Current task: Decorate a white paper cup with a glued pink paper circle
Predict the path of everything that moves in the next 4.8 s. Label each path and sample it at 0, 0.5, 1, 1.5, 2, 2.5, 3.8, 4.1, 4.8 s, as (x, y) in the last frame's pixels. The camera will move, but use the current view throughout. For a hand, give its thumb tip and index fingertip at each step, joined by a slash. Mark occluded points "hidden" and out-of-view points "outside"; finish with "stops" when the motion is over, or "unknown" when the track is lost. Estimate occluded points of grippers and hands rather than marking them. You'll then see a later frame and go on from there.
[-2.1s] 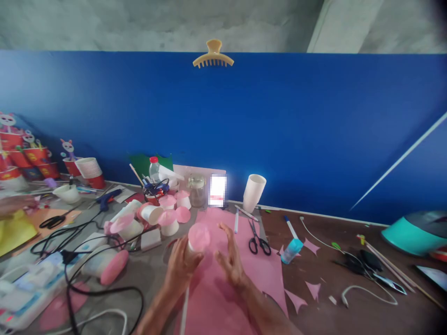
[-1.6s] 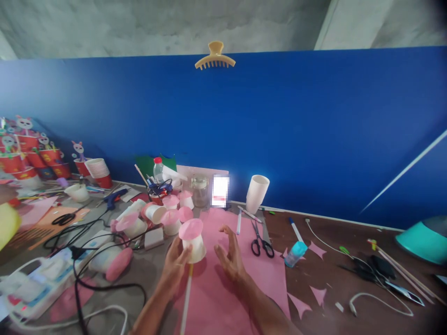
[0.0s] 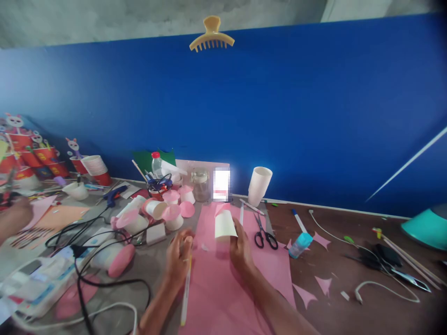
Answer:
thin roll of white tape: (175, 248) (179, 243) (199, 241) (206, 249) (212, 243) (203, 240) (199, 240) (196, 241) (196, 249)
left hand: (192, 237)/(193, 233) (191, 246)/(192, 247) (187, 235)/(184, 245) (198, 243)/(197, 247) (202, 250)/(204, 245) (192, 241)/(191, 235) unknown
right hand: (232, 233)/(230, 217) (229, 237)/(232, 215) (227, 239)/(224, 225) (218, 238)/(218, 250) (225, 231)/(225, 243) (211, 252)/(210, 246) (213, 245)/(204, 241) (204, 252)/(201, 252) (205, 255)/(201, 250)

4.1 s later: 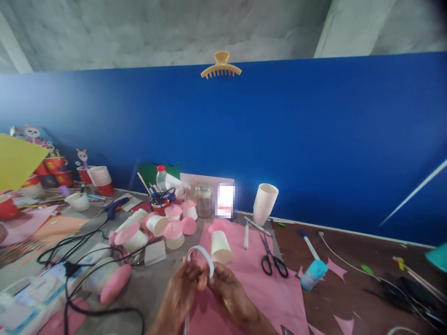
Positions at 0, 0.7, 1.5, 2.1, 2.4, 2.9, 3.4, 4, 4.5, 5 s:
thin roll of white tape: (200, 264) (199, 274) (204, 278) (199, 272) (204, 278) (199, 268) (202, 261) (204, 257) (197, 263) (203, 267)
left hand: (192, 258)/(192, 255) (194, 256)/(195, 271) (200, 263)/(199, 270) (190, 250)/(193, 262) (200, 263)/(198, 268) (188, 251)/(191, 261) (192, 253)/(195, 257) (196, 269)/(197, 254) (193, 261)/(193, 261) (201, 265)/(202, 264)
right hand: (209, 279)/(205, 278) (210, 283)/(205, 276) (213, 285)/(204, 284) (209, 278)/(204, 282) (216, 267)/(209, 278) (206, 281)/(204, 282) (216, 269)/(215, 268) (219, 262)/(214, 262) (201, 286)/(198, 280) (212, 287)/(200, 279)

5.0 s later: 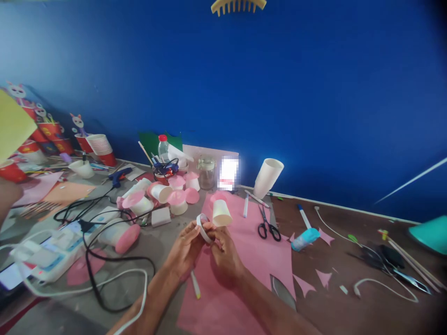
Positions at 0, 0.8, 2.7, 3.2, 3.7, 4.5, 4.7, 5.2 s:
thin roll of white tape: (205, 229) (203, 234) (212, 231) (211, 251) (227, 255) (226, 265) (226, 262) (238, 246)
small piece of white tape: hidden hidden hidden hidden hidden hidden (211, 238) (204, 232)
left hand: (204, 227)/(204, 226) (202, 226)/(204, 227) (199, 223)/(197, 226) (202, 226)/(199, 230) (201, 228)/(198, 232) (208, 233)/(202, 238) (210, 234)/(205, 240) (196, 227)/(193, 232)
right hand: (212, 244)/(202, 238) (208, 248)/(202, 250) (224, 231)/(215, 242) (213, 242)/(204, 233) unknown

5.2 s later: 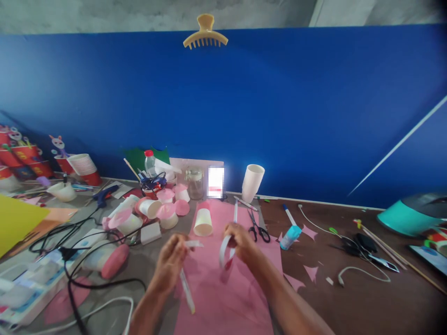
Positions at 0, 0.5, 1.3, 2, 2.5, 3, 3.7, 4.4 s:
thin roll of white tape: (228, 253) (235, 243) (236, 240) stops
small piece of white tape: (194, 244) (196, 242) (203, 245) stops
left hand: (185, 239)/(184, 245) (190, 236)/(190, 242) (198, 240)/(196, 246) (201, 241)/(196, 246) (203, 242)/(200, 253) (201, 240)/(198, 252) (201, 240)/(200, 247) (201, 243)/(196, 250)
right hand: (224, 231)/(229, 236) (231, 224)/(229, 220) (230, 231)/(223, 225) (209, 237)/(206, 236) (209, 241)/(208, 247) (218, 230)/(216, 236) (207, 247)/(200, 245) (206, 245)/(205, 246)

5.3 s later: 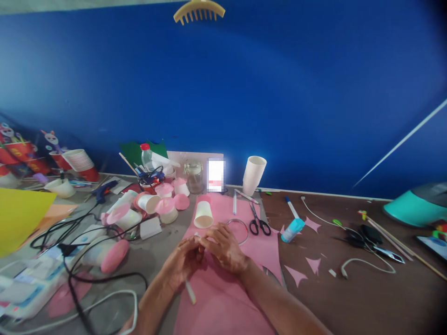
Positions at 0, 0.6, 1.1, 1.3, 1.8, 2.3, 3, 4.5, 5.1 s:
small piece of white tape: (198, 238) (200, 245) (208, 239) (207, 235) (205, 240) (204, 240) (200, 237) stops
left hand: (203, 239)/(200, 245) (200, 248)/(199, 250) (208, 242)/(205, 247) (205, 241)/(202, 245) (205, 242)/(203, 247) (204, 243)/(201, 248) (201, 245)/(204, 248) stops
right hand: (206, 246)/(197, 241) (204, 251)/(204, 231) (215, 234)/(208, 233) (218, 232)/(211, 230) (209, 240)/(205, 243) (208, 241)/(204, 245) (208, 239)/(204, 244) (207, 239)/(204, 247) (206, 241)/(205, 249)

